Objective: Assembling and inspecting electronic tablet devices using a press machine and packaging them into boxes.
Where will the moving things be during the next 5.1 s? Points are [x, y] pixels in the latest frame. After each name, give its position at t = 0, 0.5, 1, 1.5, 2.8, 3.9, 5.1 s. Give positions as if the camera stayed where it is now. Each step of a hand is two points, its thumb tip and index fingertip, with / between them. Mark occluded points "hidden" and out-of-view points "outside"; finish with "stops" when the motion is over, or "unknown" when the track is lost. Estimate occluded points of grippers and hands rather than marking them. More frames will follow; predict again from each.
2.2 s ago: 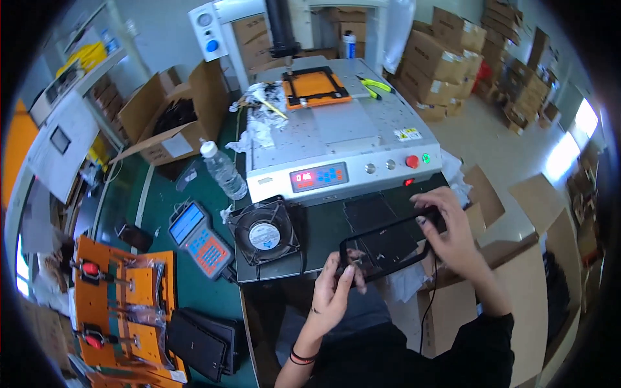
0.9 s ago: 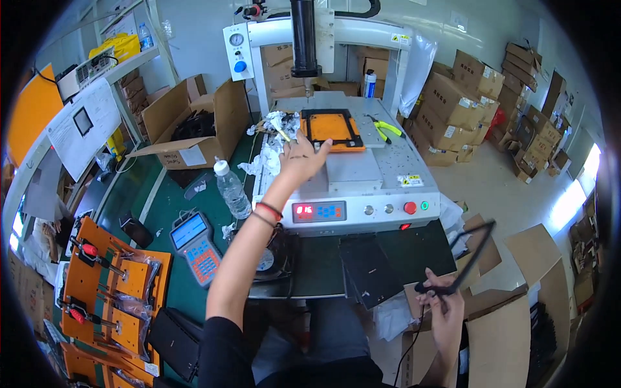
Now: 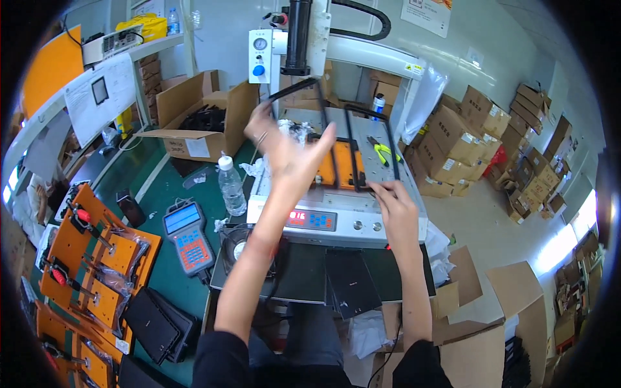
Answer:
black rectangular plastic frame: [371, 147] [335, 160] [331, 147] stops
black rectangular plastic frame: [303, 136] [235, 295] [241, 299] [301, 309] [273, 306] [270, 309] [279, 309]
flat black panel: [352, 282] [352, 282] [352, 282] [352, 282] [358, 286] [289, 316] [291, 314]
left hand: [330, 140]/[272, 110] [261, 313]/[202, 280] [244, 309]/[198, 276] [324, 350]/[283, 300] [230, 305]/[303, 298] [248, 314]/[287, 301] [253, 311]/[291, 299]
right hand: [380, 197]/[375, 184] [338, 178]/[338, 169] [409, 246]/[419, 232] [363, 313]/[351, 250] [371, 324]/[368, 302] [300, 345]/[290, 338] [301, 338]/[293, 332]

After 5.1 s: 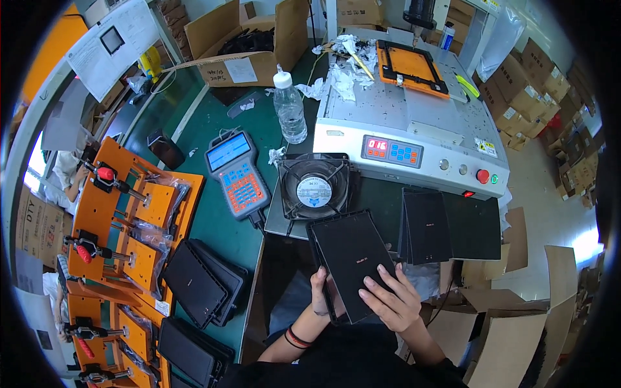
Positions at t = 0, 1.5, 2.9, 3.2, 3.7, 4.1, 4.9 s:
black rectangular plastic frame: [349, 268] [374, 257] [203, 189] [207, 195] [214, 202] [215, 208] [207, 209]
flat black panel: [354, 265] [374, 257] [205, 188] [208, 195] [215, 201] [216, 207] [208, 209]
red-handled toggle clamp lever: [105, 174] [105, 174] [81, 135] [83, 154] [80, 155] stops
clear plastic film: [172, 187] [172, 187] [172, 187] [172, 187] [172, 187] [172, 218] [171, 209]
left hand: [314, 266]/[356, 246] [350, 272]/[337, 236] [80, 127]/[85, 136] [83, 145]/[88, 147] [78, 146]/[66, 150] [146, 236]/[143, 234] [137, 211]/[144, 202]
right hand: [367, 299]/[360, 292] [393, 276]/[406, 247] [234, 201]/[239, 218] [238, 204]/[243, 221] [244, 203]/[249, 221] [241, 208]/[249, 227] [231, 209]/[239, 226]

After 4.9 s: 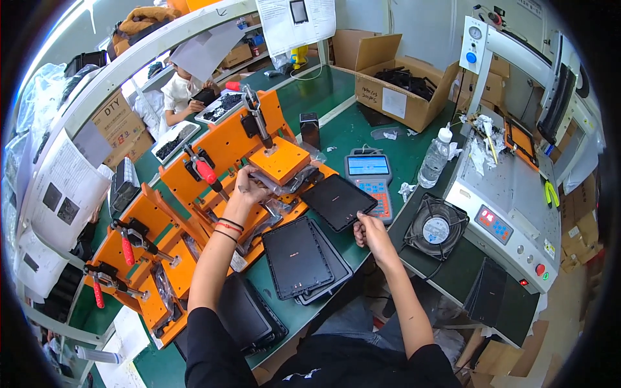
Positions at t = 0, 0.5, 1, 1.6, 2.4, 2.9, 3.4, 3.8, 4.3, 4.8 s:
black rectangular plastic frame: [339, 202] [320, 197] [292, 183] [288, 183] [288, 183] [288, 183] [288, 183] [288, 183] hidden hidden
flat black panel: [339, 202] [320, 197] [292, 183] [288, 183] [288, 183] [288, 183] [288, 183] [288, 183] hidden hidden
black framed tablet assembly: hidden hidden hidden hidden [288, 184] [293, 184] [330, 189] [370, 221] [374, 241] [396, 246]
clear plastic film: [280, 184] [274, 185] [275, 186] [274, 188] [268, 188] [267, 186] [267, 188] [285, 194] stops
left hand: [257, 168]/[265, 164] [254, 164]/[263, 162] [254, 164]/[265, 162] [255, 173]/[259, 177] [244, 167]/[246, 169] [239, 165]/[243, 168] [244, 166]/[254, 166] [265, 121]/[232, 104] [261, 65]/[265, 66] [296, 112]/[287, 109]
right hand: [359, 212]/[357, 229] [343, 204]/[342, 222] [299, 187]/[304, 203] [300, 176]/[297, 182] [300, 176]/[298, 186] [309, 180]/[308, 189] [352, 194]/[348, 205] [388, 235]/[389, 247] [400, 263]/[401, 272] [427, 276]/[424, 282]

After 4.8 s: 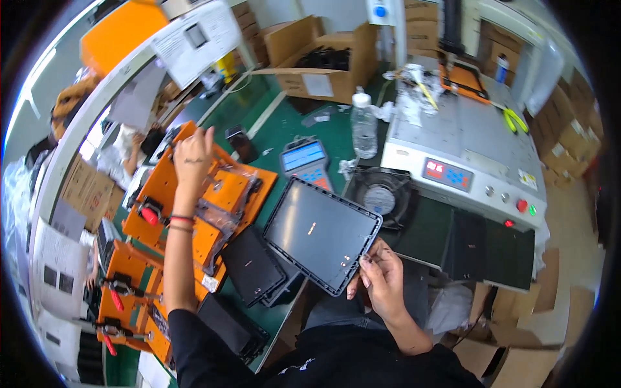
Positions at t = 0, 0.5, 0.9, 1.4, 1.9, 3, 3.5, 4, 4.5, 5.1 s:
black framed tablet assembly: [322, 235] [422, 250] [449, 272] [452, 244] [544, 295] [288, 303] [212, 363] [200, 383] outside [203, 386]
left hand: [211, 134]/[204, 134] [341, 164]/[385, 190] [400, 195]/[418, 207] [382, 216]/[376, 225] [574, 231]/[559, 258] [235, 317]/[245, 294] [161, 364]/[171, 346] outside/[167, 379] outside/[159, 380] outside/[184, 383]
right hand: [365, 257]/[366, 263] [453, 298]/[449, 291] [471, 323]/[478, 299] [484, 294]/[484, 271] [538, 344]/[542, 332] [342, 288]/[346, 293] [265, 379]/[274, 382] outside/[244, 383] outside/[233, 386] [223, 387]/[214, 368]

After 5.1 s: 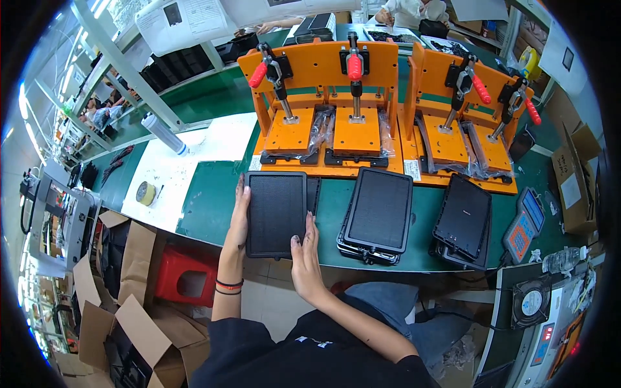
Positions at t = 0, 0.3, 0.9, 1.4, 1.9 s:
black framed tablet assembly: [277, 214] [285, 209] [290, 217] [293, 222] [300, 211]
left hand: [244, 189]/[250, 183] [251, 181]/[261, 179] [262, 191]/[267, 189] [265, 191]/[274, 181] [270, 170]/[277, 163]
right hand: [295, 241]/[310, 216] [294, 237]/[315, 214] [291, 251]/[318, 225] [289, 257]/[320, 230] [279, 245]/[313, 220]

